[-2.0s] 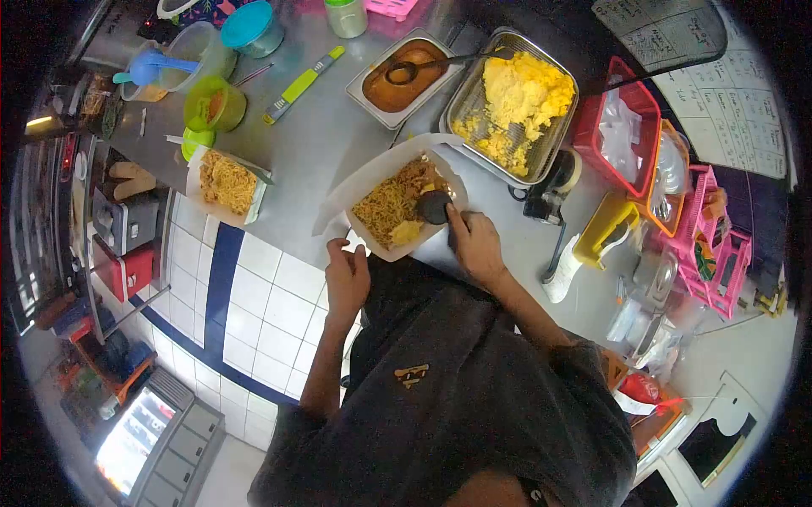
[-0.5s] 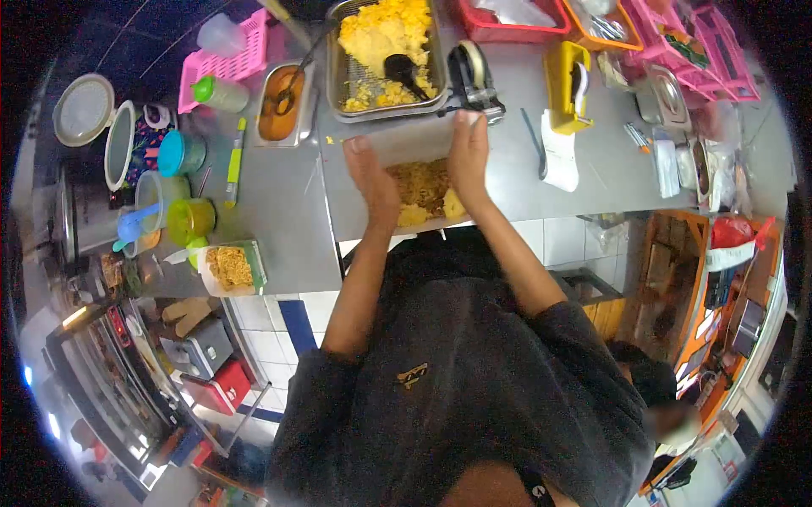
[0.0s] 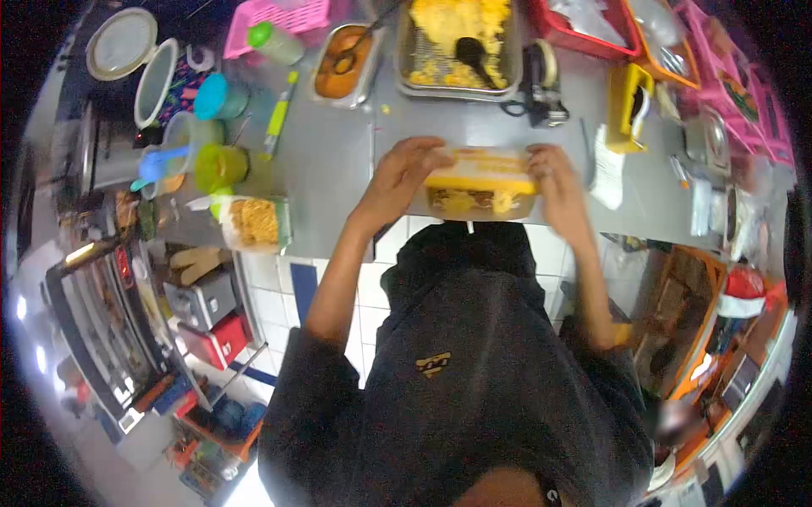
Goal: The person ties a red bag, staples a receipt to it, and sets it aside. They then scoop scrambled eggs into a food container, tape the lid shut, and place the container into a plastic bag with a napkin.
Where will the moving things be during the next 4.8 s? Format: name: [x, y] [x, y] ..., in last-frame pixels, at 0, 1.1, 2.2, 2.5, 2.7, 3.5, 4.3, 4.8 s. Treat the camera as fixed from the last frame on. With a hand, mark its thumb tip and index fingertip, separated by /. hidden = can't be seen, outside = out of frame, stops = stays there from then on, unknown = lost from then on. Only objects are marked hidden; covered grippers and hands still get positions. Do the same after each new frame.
white and yellow takeaway box: [478, 181] [481, 184] [489, 182] [487, 182] [489, 178] [485, 187] [491, 182] [490, 166]
strip of clear tape: hidden hidden hidden hidden hidden [552, 114] [564, 126] [505, 204]
left hand: [432, 161]/[445, 150] [431, 180]/[432, 158] [455, 208]/[487, 169] [463, 212]/[492, 176] [480, 211]/[506, 177] [540, 150]/[545, 116] [515, 197]/[530, 147] [491, 198]/[517, 159]
right hand: [540, 163]/[535, 152] [536, 184]/[532, 163] [529, 211]/[540, 185] [531, 219]/[532, 189] [533, 212]/[530, 187] [553, 98]/[550, 104] [564, 124]/[565, 125] [515, 200]/[511, 202]

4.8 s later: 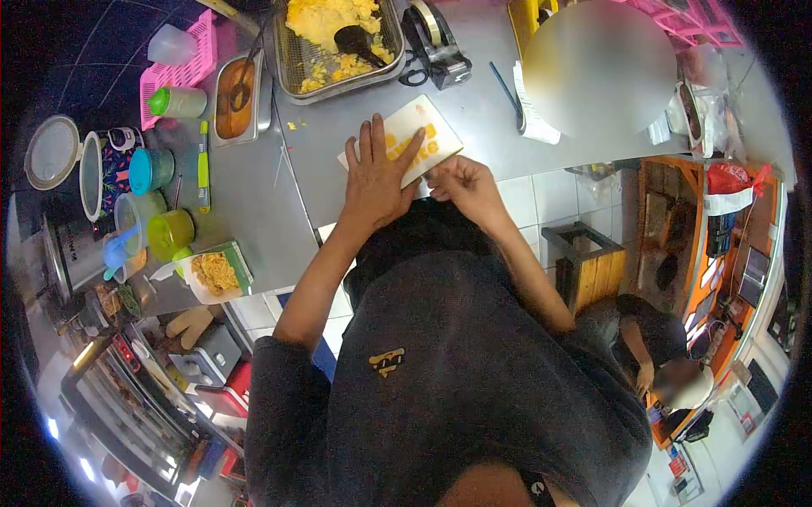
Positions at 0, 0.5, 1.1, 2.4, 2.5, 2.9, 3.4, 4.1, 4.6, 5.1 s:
blue pen: [504, 87] [504, 87] [505, 84] [568, 129] [569, 128] [569, 130] [570, 129] [568, 84] stops
left hand: [414, 175]/[424, 128] [414, 175]/[425, 128] [422, 166]/[414, 118] [533, 146]/[531, 124] [534, 146]/[532, 124] [533, 146]/[532, 123] [532, 147]/[531, 123] [538, 153]/[538, 125] [650, 134]/[649, 124] [685, 130]/[681, 121]
right hand: [436, 169]/[433, 173] [425, 172]/[424, 176] [512, 100]/[516, 97] [547, 121]/[552, 120] [548, 121]/[553, 120] [548, 123]/[554, 124] [549, 123]/[556, 125] [658, 116]/[657, 112] [742, 130]/[740, 129] [705, 118]/[705, 118]

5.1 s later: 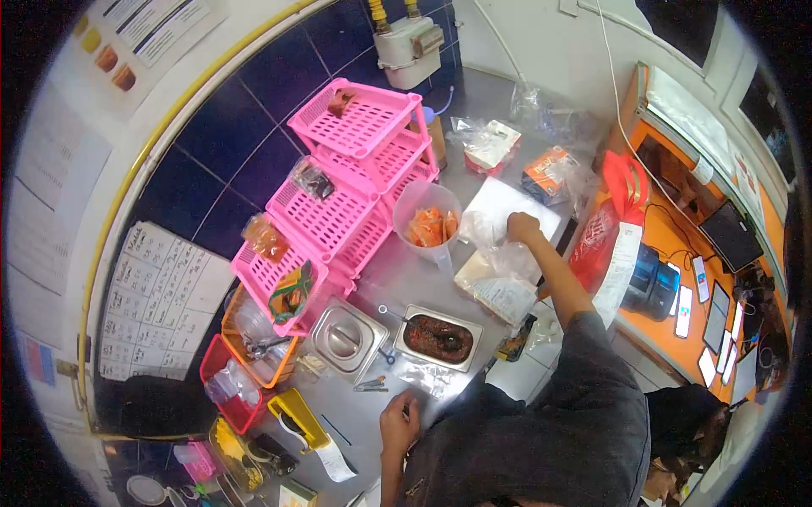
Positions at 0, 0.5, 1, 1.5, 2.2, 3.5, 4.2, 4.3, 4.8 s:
clear plastic carrier bag: [488, 232] [488, 232] [494, 232] [512, 299] outside outside outside outside outside
left hand: [415, 399]/[411, 388] [428, 383]/[426, 372] [420, 398]/[417, 385] [423, 421]/[422, 406] outside outside outside outside outside
right hand: [510, 235]/[514, 227] [511, 233]/[511, 234] [519, 206]/[521, 202] [555, 268]/[564, 250] outside outside outside outside outside

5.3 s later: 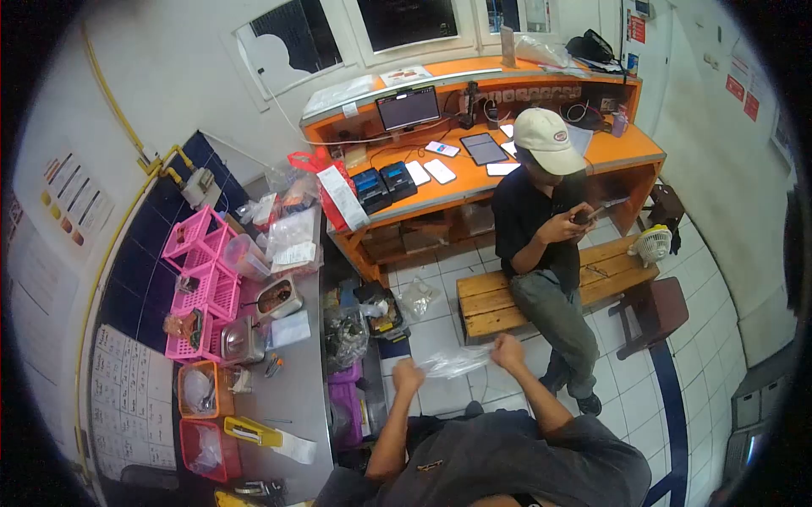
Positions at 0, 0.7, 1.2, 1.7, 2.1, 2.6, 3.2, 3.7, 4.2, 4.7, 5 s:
clear plastic carrier bag: [457, 365] [452, 371] [448, 370] [449, 359] [444, 369] [396, 431] [344, 494] [323, 490] [322, 503] outside outside
left hand: [416, 364]/[413, 368] [416, 359]/[415, 350] [412, 362]/[415, 355] [396, 353]/[392, 345] [388, 383]/[387, 381] [313, 470]/[288, 469] outside outside outside [303, 499]/outside [317, 499]/[278, 499]
right hand: [492, 344]/[498, 344] [473, 341]/[476, 335] [474, 342]/[472, 332] [496, 327]/[506, 315] [491, 331]/[491, 324] [403, 387]/[402, 379] [329, 465]/[322, 455] [343, 503]/[310, 499] [380, 498]/[367, 501] outside [280, 503]/[270, 495]

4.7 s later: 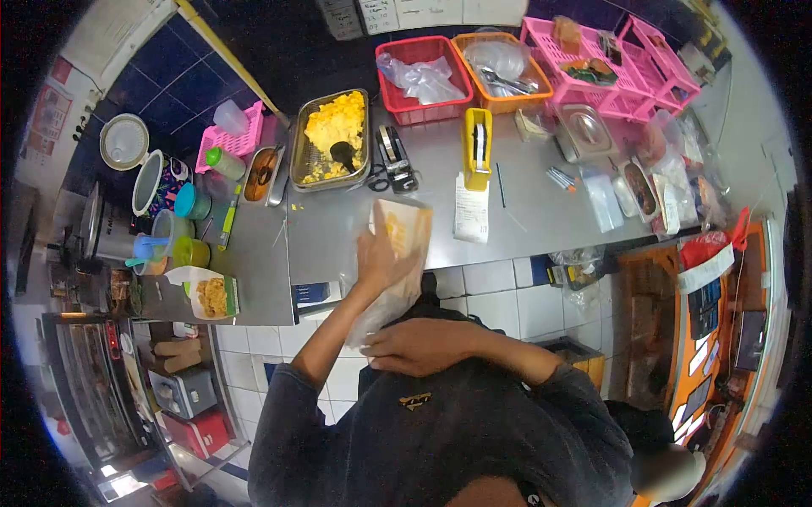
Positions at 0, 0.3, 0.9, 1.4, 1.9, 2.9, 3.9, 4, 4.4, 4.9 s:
white and yellow takeaway box: [396, 241] [382, 243] [403, 222] [396, 213] [410, 230] stops
clear plastic carrier bag: [387, 273] [373, 261] [397, 236] [378, 230] [405, 200] [368, 154] [417, 210] [426, 204] [464, 189] [445, 189]
plastic-wrapped napkin packet: hidden hidden hidden hidden hidden [447, 58] [409, 213] hidden hidden hidden
left hand: [411, 245]/[373, 202] [413, 261]/[400, 206] [412, 251]/[426, 200] [349, 259]/[344, 232] [337, 224]/[343, 227] [317, 194]/[337, 183] [416, 221]/[430, 212] [444, 214]/[454, 211] [447, 249]/[439, 247] [439, 238]/[435, 238]
right hand: [383, 362]/[378, 347] [401, 220]/[410, 203] [445, 226]/[445, 236] [376, 255]/[364, 244] [401, 251]/[392, 207] [460, 54]/[453, 52] [440, 190]/[443, 186] [420, 204]/[425, 194] [408, 225]/[417, 207] [402, 236]/[413, 217]

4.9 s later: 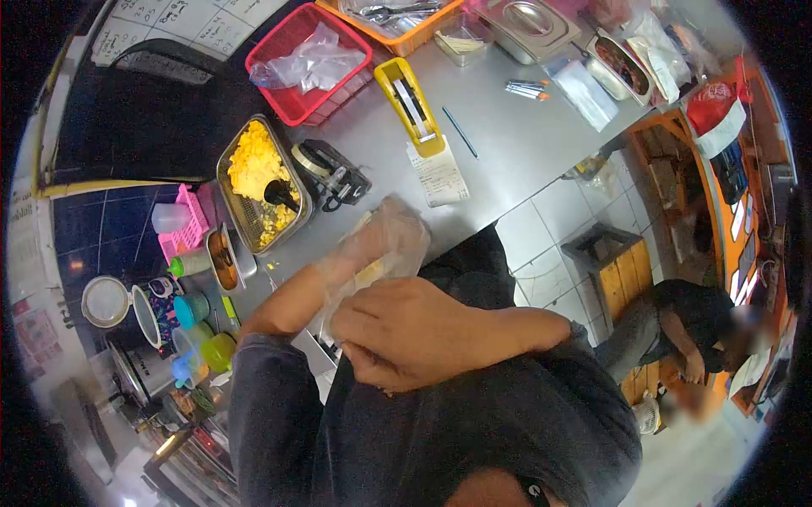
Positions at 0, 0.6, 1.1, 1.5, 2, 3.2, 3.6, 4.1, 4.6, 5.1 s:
white and yellow takeaway box: [381, 251] [381, 251] [381, 251] [357, 259] [342, 260] [383, 246] [391, 252] [435, 239] [436, 261] [423, 220]
clear plastic carrier bag: [374, 260] [345, 290] [307, 284] [350, 290] [335, 284] [364, 247] [365, 251] [477, 192] [461, 211] [421, 182]
left hand: [419, 235]/[414, 236] [387, 290]/[388, 268] [308, 329]/[289, 301] [331, 336]/[327, 314] [323, 338]/[232, 272] [380, 279]/[359, 253] [371, 281]/[363, 257] [404, 242]/[421, 215] [375, 181]/[412, 167] [280, 270]/[279, 267]
right hand: [354, 356]/[352, 334] [364, 309]/[357, 288] [327, 335]/[300, 317] [391, 296]/[343, 244] [372, 257]/[368, 246] [364, 271]/[356, 255] [369, 259]/[363, 247] [432, 207]/[455, 156] [403, 199]/[427, 236] [405, 212]/[407, 195]

